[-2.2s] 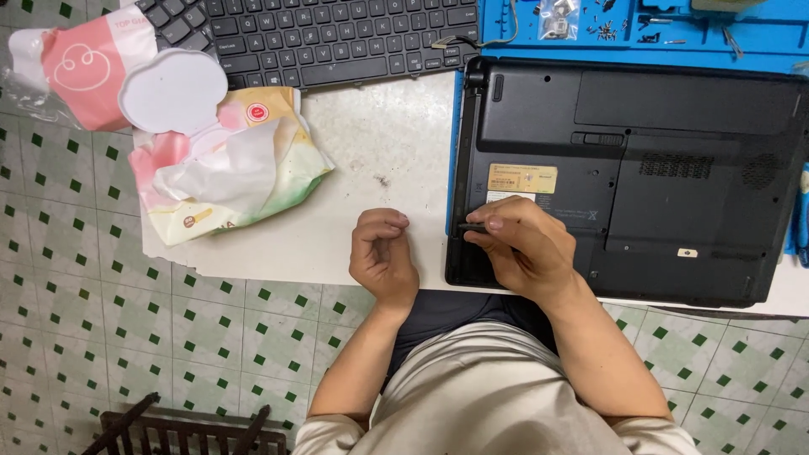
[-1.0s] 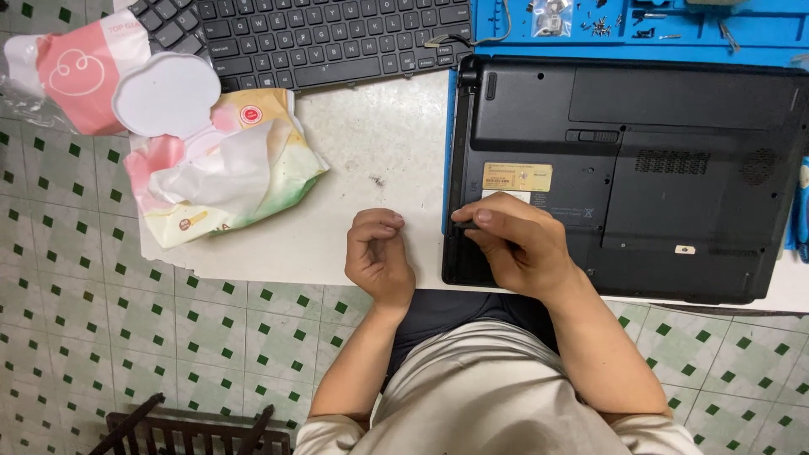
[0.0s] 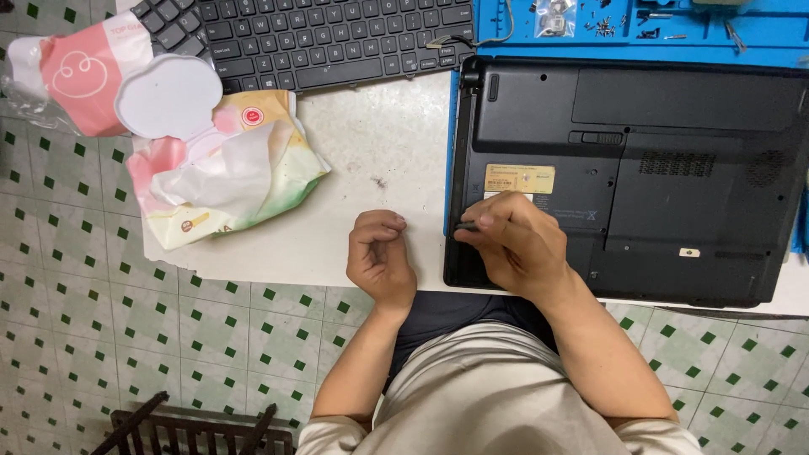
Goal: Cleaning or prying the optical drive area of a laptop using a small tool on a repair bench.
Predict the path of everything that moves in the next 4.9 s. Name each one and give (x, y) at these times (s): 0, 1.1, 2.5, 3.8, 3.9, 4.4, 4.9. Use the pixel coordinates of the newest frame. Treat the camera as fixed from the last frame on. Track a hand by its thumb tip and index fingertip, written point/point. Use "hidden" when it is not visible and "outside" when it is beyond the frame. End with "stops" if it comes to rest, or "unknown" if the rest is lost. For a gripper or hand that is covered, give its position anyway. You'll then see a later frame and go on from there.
black precision screwdriver: (471, 226) (471, 221) (472, 224) (758, 193) (749, 184) (699, 156) (762, 157)
left hand: (395, 222)/(396, 243) (396, 219)/(397, 239) (397, 218)/(400, 238) (419, 219)/(432, 226) (424, 215)/(433, 222) (426, 209)/(433, 215) (419, 211)/(425, 217)
right hand: (463, 227)/(472, 222) (465, 222)/(473, 222) (459, 227)/(464, 216) (723, 185)/outside (714, 180)/outside (660, 167)/(770, 145) (727, 151)/outside

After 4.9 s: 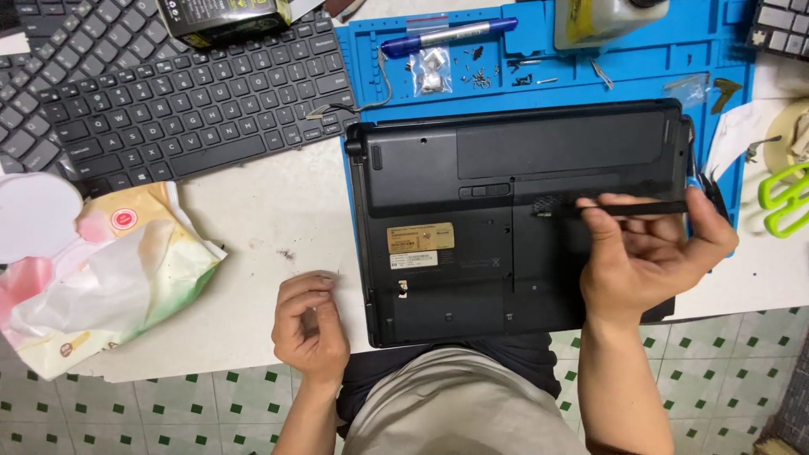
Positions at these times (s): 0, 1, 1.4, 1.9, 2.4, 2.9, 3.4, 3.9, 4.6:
black precision screwdriver: (626, 210) (603, 253) (605, 246) (588, 270) (602, 258) (600, 254) (580, 278) (597, 285) (616, 273)
left hand: (321, 293)/(327, 299) (325, 280)/(335, 288) (322, 288)/(325, 296) (313, 294)/(312, 311) (315, 300)/(323, 313) (333, 296)/(341, 309) (329, 296)/(341, 317) (325, 299)/(341, 318) (331, 290)/(350, 306)
right hand: (599, 201)/(685, 203) (572, 261)/(658, 248) (573, 255)/(660, 238) (547, 287)/(632, 250) (568, 271)/(660, 251) (570, 265)/(656, 241) (553, 285)/(632, 271) (573, 289)/(663, 296) (594, 279)/(684, 279)

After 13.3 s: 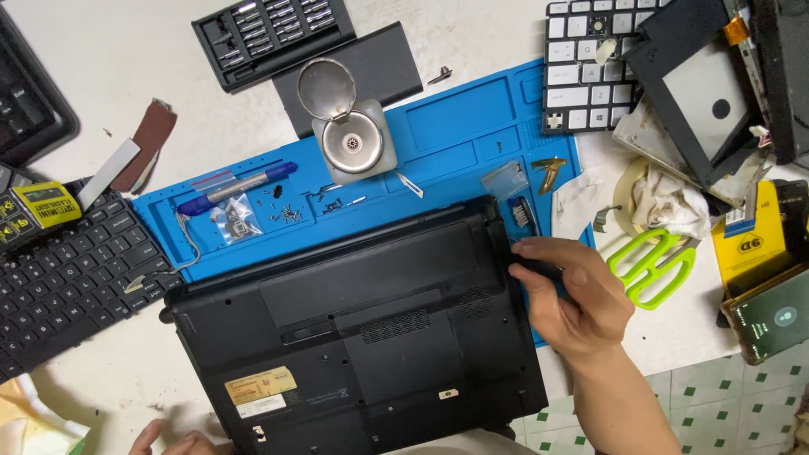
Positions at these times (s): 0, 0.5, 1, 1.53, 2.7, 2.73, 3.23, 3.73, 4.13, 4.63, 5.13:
black precision screwdriver: (541, 267) (560, 270) (565, 261) (555, 267) (545, 259) (543, 259) (552, 264) (597, 268) (616, 305) (566, 375) (585, 390)
right hand: (524, 269)/(567, 267) (539, 270)/(614, 283) (540, 256)/(620, 265) (535, 260)/(609, 268) (531, 262)/(576, 263) (524, 262)/(577, 261) (532, 258)/(594, 270) (561, 260)/(676, 278) (571, 307)/(701, 299) (528, 370)/(656, 376) (555, 369)/(674, 415)

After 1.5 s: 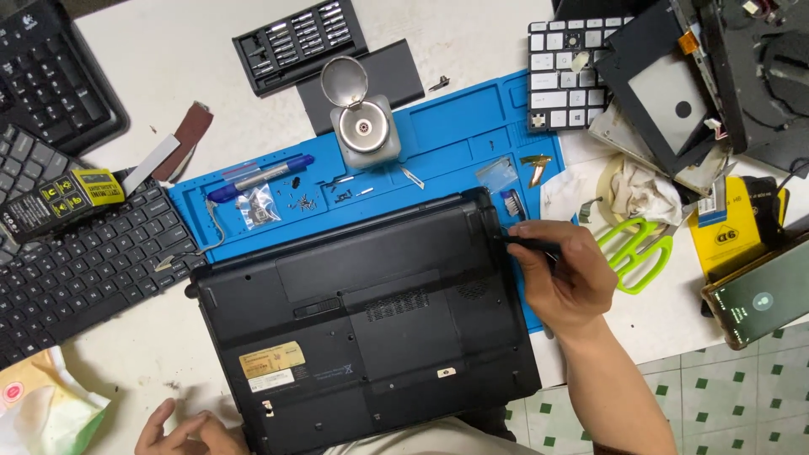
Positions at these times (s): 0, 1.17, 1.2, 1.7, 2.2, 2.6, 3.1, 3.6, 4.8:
black precision screwdriver: (533, 244) (524, 238) (523, 238) (530, 240) (566, 239) (583, 269) (539, 329) (561, 352) (560, 407)
left hand: (208, 416)/(213, 421) (205, 421)/(195, 412) (204, 416)/(196, 412) (195, 431)/(198, 415) (175, 440)/(183, 422) (387, 338)/(378, 294) (464, 335)/(465, 328) (322, 194)/(320, 189) outside
right hand: (518, 243)/(576, 237) (514, 245)/(548, 235) (509, 245)/(548, 233) (516, 242)/(562, 237) (539, 238)/(626, 236) (546, 276)/(648, 255) (508, 330)/(610, 317) (536, 338)/(637, 366) (540, 386)/(636, 434)

